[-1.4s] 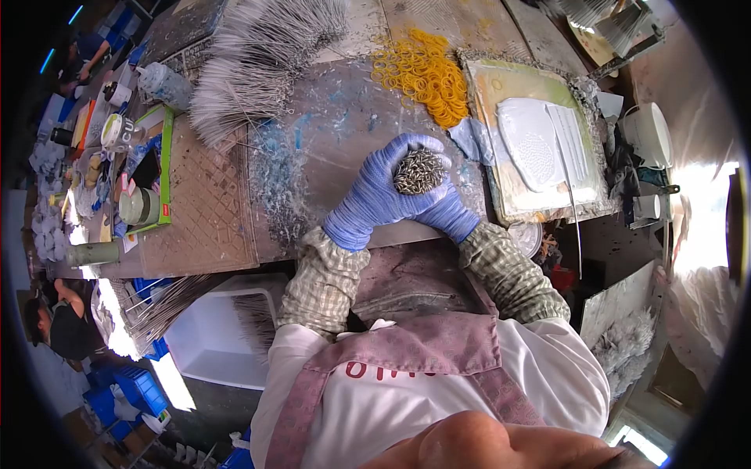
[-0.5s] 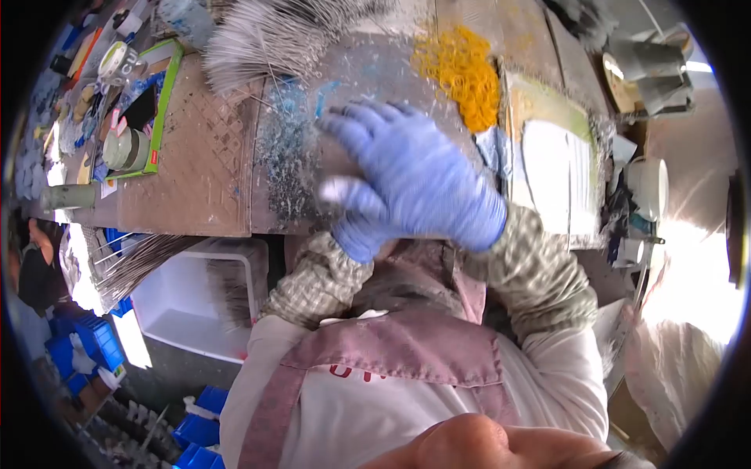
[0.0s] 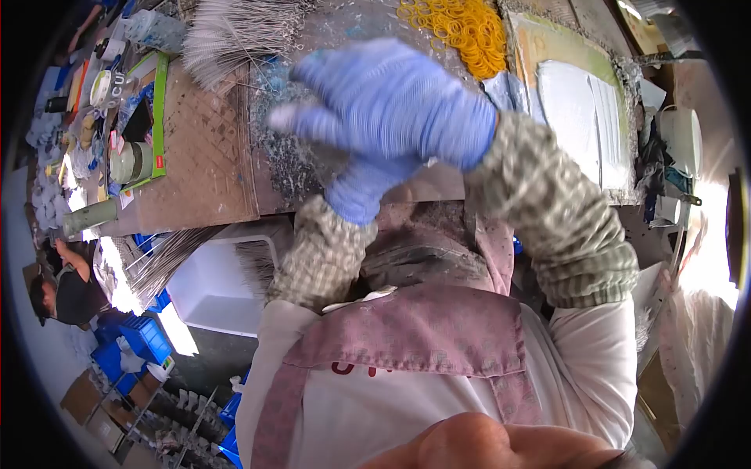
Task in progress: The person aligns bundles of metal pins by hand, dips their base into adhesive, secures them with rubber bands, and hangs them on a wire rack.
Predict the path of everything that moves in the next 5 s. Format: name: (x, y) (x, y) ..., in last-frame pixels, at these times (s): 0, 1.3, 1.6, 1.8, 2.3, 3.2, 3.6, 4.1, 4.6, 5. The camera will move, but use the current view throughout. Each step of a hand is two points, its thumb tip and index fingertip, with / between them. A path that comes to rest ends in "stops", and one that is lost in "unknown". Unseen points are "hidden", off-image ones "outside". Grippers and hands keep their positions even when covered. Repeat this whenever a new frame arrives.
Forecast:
bundle of metal pins: hidden hidden hidden (420, 132) (384, 147) (397, 139) (379, 134) (410, 124) (397, 119) (423, 121)
left hand: (441, 156)/(429, 105) (446, 149)/(440, 104) (466, 165)/(466, 120) (456, 141)/(427, 90) (429, 180)/(394, 96) (438, 150)/(384, 74) (422, 169)/(384, 97) (442, 149)/(405, 89) (439, 165)/(415, 100) (475, 171)/(440, 62)
right hand: (281, 125)/(331, 94) (320, 150)/(361, 113) (384, 203)/(347, 87) (427, 192)/(449, 90) (412, 201)/(400, 135) (420, 190)/(438, 90) (393, 188)/(399, 117) (404, 166)/(419, 99) (399, 173)/(412, 99) (401, 164)/(412, 114)

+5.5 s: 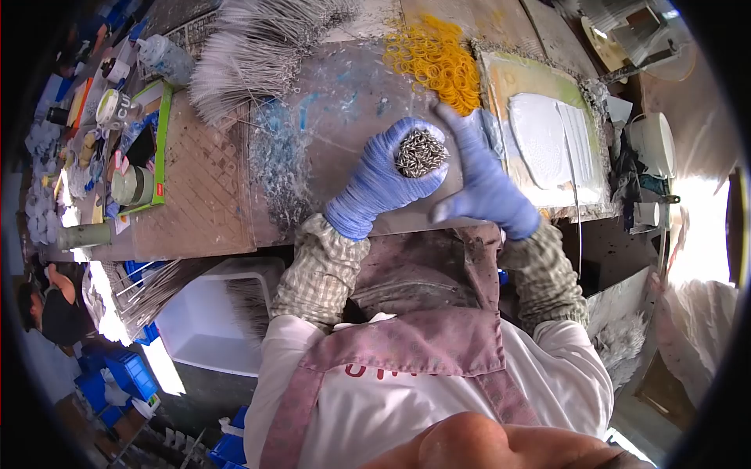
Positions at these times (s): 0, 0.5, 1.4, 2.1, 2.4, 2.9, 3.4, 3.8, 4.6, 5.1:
bundle of metal pins: (420, 154) hidden hidden hidden (404, 165) (376, 161) (391, 168) (375, 161) (384, 171) (392, 163)
left hand: (441, 169)/(432, 137) (460, 172)/(445, 138) (456, 169)/(440, 126) (453, 184)/(431, 137) (432, 176)/(423, 141) (422, 207)/(394, 145) (441, 188)/(399, 132) (420, 200)/(390, 144) (420, 210)/(396, 145) (443, 183)/(406, 107)
right hand: (432, 218)/(435, 113) (379, 110)/(401, 106) (355, 118)/(377, 105) (355, 124)/(382, 114) (453, 189)/(444, 76) (384, 212)/(402, 141) (399, 219)/(408, 144) (394, 218)/(401, 154) (396, 214)/(405, 147) (407, 225)/(401, 158)

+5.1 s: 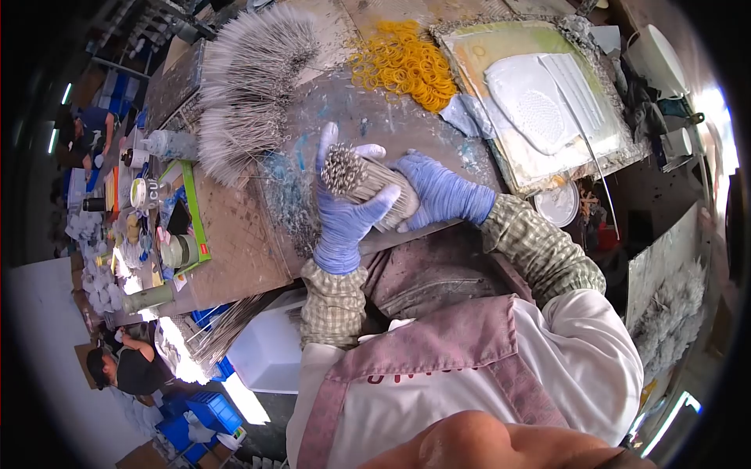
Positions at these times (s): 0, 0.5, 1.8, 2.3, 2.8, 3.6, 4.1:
bundle of metal pins: (366, 183) (376, 172) (364, 189) (386, 178) (377, 172) (381, 167) (384, 163)
left hand: (403, 191)/(353, 133) (417, 203)/(382, 157) (392, 205)/(349, 147) (419, 208)/(381, 156) (409, 193)/(351, 129) (396, 173)/(391, 137) (418, 174)/(392, 139)
right hand: (404, 232)/(385, 172) (395, 221)/(384, 154) (402, 230)/(380, 175) (395, 220)/(383, 158) (383, 211)/(389, 158) (340, 243)/(291, 158) (382, 236)/(337, 86)

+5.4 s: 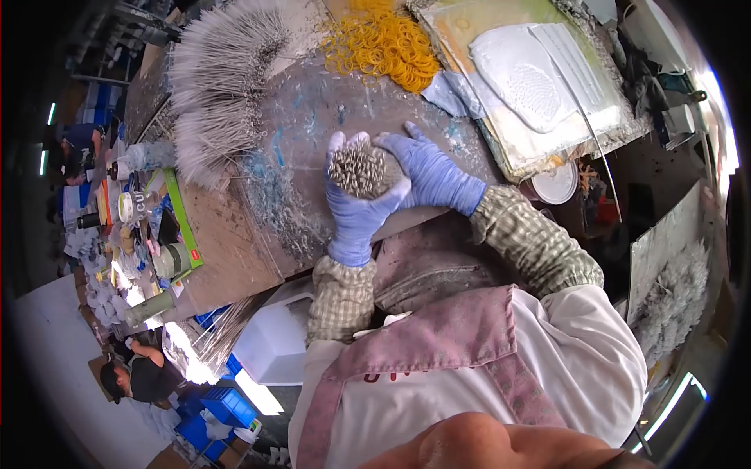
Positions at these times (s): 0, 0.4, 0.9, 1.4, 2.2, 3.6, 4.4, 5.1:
bundle of metal pins: (363, 170) (346, 184) (364, 176) (347, 171) (366, 168) (358, 174) (371, 173) (576, 80)
left hand: (404, 182)/(347, 137) (387, 197)/(333, 143) (400, 196)/(361, 144) (402, 200)/(352, 147) (391, 173)/(371, 148) (393, 170)/(370, 141) (396, 163)/(369, 131) (598, 67)/(591, 38)
right hand: (386, 207)/(373, 136) (380, 218)/(367, 156) (388, 216)/(372, 145) (373, 213)/(367, 153) (403, 232)/(354, 112) (373, 213)/(363, 153) (378, 198)/(377, 131) (547, 85)/(550, 75)

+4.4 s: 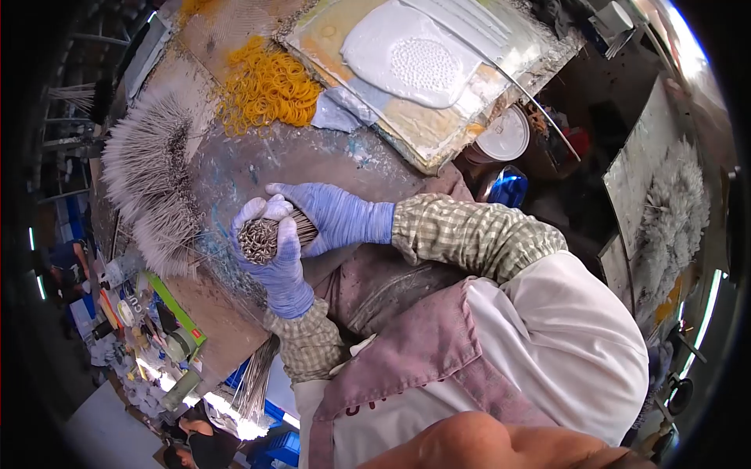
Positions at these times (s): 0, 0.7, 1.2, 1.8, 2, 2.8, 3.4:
bundle of metal pins: (273, 236) (445, 37) (437, 42) (433, 31) (430, 32) (426, 22) (415, 18)
left hand: (285, 222)/(252, 203) (463, 8)/outside (457, 14)/outside (458, 17)/outside (455, 17)/outside (462, 16)/outside (457, 22)/outside
right hand: (294, 251)/(268, 192) (414, 60)/(415, 47) (406, 62)/(404, 25) (411, 65)/(405, 37) (411, 63)/(406, 42) (414, 62)/(405, 19) (409, 77)/(413, 43)

